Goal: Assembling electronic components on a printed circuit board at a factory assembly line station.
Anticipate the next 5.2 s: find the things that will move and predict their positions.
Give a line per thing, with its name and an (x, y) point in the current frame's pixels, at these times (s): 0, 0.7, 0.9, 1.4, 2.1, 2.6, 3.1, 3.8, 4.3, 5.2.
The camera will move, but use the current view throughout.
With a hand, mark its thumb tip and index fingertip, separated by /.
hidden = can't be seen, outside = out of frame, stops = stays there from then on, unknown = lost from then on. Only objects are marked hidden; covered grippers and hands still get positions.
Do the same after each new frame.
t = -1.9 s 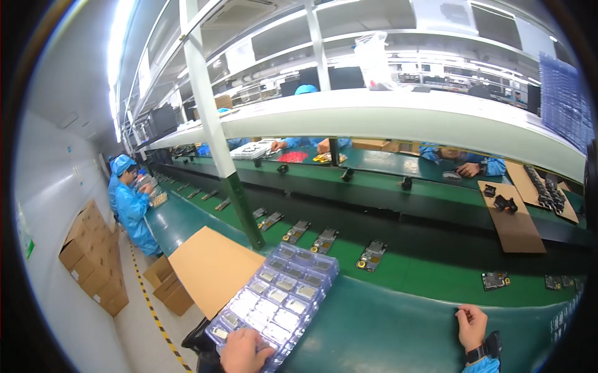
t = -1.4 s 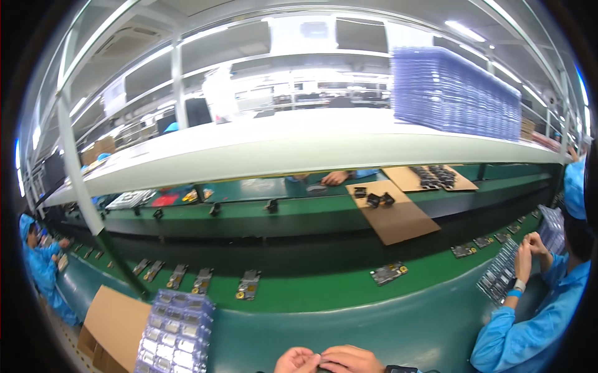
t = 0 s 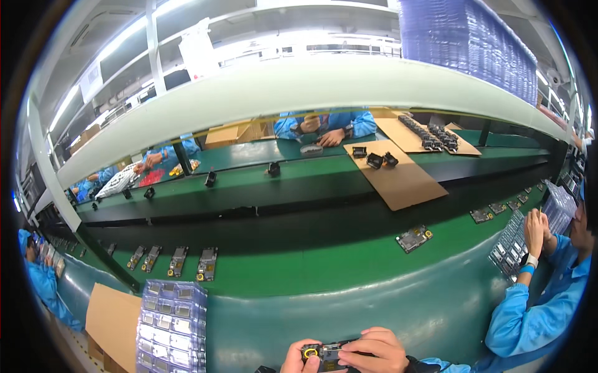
circuit board with yellow ring: (327, 355) (320, 362) (316, 364) (310, 363) (324, 368) (351, 260) stops
circuit board with yellow ring: (178, 261) (178, 261) (178, 261) (178, 261) (178, 261) (178, 261) (178, 261) (178, 261) (178, 261) (221, 260)
small metal shield cover: (331, 354) (325, 360) (322, 362) (318, 363) hidden hidden hidden hidden hidden hidden
left hand: (316, 357)/(320, 342) (316, 365)/(318, 352) (315, 363)/(315, 357) (311, 362)/(308, 358) (321, 367)/(319, 359) (272, 326)/(249, 310) outside (167, 354)/(157, 349) (318, 357)/(314, 355) (226, 273)/(212, 263)
right hand: (346, 363)/(346, 356) (338, 368)/(336, 362) (336, 369)/(332, 363) (332, 368)/(330, 358) outside/(341, 368) (301, 283)/(297, 281) (299, 355)/(297, 349) (304, 360)/(300, 354) (332, 366)/(327, 359) (440, 253)/(436, 245)

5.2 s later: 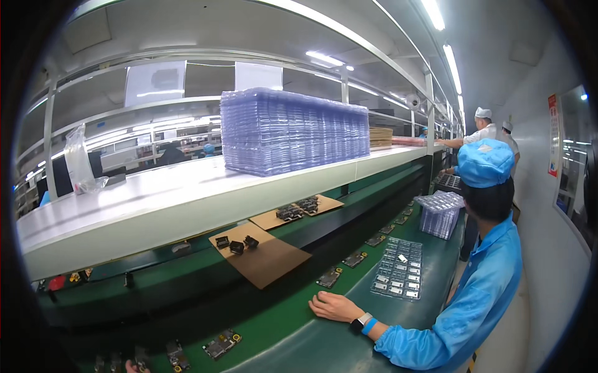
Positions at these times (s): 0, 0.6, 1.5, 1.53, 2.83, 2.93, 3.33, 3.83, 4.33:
circuit board with yellow ring: (141, 359) outside outside outside outside outside outside outside outside
left hand: (150, 370)/(136, 363) outside outside outside outside outside outside outside outside
right hand: (321, 305)/(313, 300) outside outside outside outside outside outside outside outside

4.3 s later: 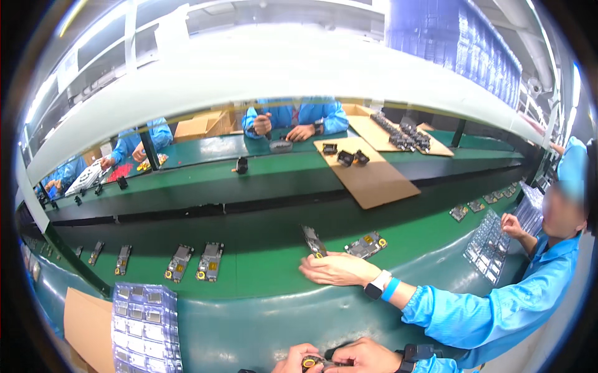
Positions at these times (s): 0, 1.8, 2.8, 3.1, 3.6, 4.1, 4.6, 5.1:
circuit board with yellow ring: (322, 363) (413, 226) stops
circuit board with yellow ring: (210, 261) (210, 261) hidden hidden hidden (395, 330) (388, 338) (370, 348)
small metal shield cover: hidden hidden hidden hidden hidden (416, 315) (407, 323) (392, 332)
left hand: (320, 364)/(314, 352) (246, 341)/(225, 332) (404, 227)/(396, 219) unknown
right hand: (330, 372)/(343, 368) (350, 356)/(344, 349) (360, 322)/(359, 318) (367, 310)/(367, 305) (393, 314)/(394, 308) (427, 321)/(429, 314) (419, 326)/(421, 319) (409, 332)/(408, 329)

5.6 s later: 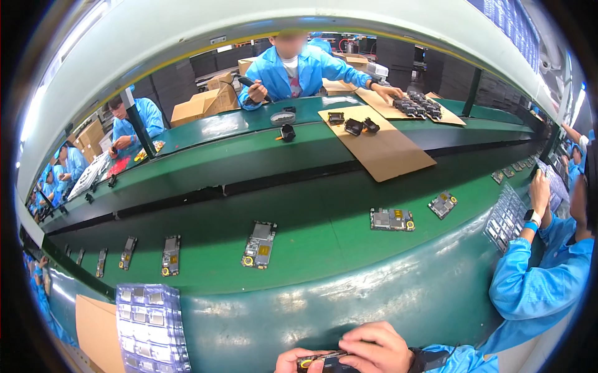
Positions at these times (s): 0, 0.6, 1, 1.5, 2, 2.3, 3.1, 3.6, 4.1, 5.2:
circuit board with yellow ring: (320, 363) (323, 334) (348, 225) stops
circuit board with yellow ring: (171, 255) (171, 255) (171, 255) (171, 255) (171, 255) (171, 255) (171, 255) (211, 249) (304, 372) (289, 372)
small metal shield cover: hidden hidden hidden hidden hidden (142, 363) (316, 347) (316, 352) (315, 358) (314, 361)
left hand: (318, 360)/(310, 351) (323, 355)/(304, 329) (297, 346)/(279, 324) outside outside/(147, 372) (151, 368)/(145, 362) (300, 340)/(301, 338) (220, 265)/(198, 261) (294, 348)/(296, 337) (297, 361)/(300, 349)
right hand: (349, 361)/(345, 355) (336, 328)/(336, 327) (328, 274)/(324, 269) (322, 293)/(320, 288) (317, 351)/(314, 346) (319, 362)/(313, 355) (326, 358)/(323, 350) (334, 335)/(331, 329) (334, 364)/(330, 362) (330, 367)/(324, 364)

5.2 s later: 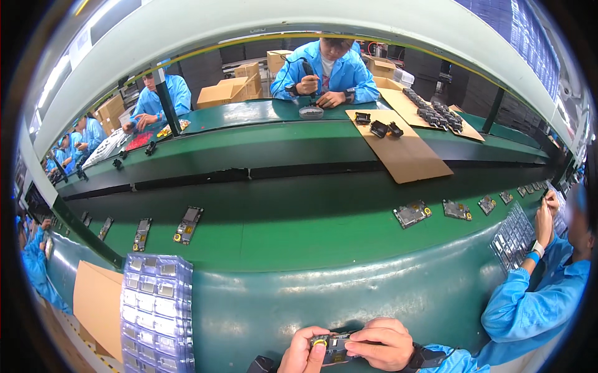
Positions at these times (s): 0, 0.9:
left hand: (323, 344)/(326, 333) (318, 351)/(315, 342)
right hand: (354, 352)/(352, 347) (340, 351)/(335, 338)

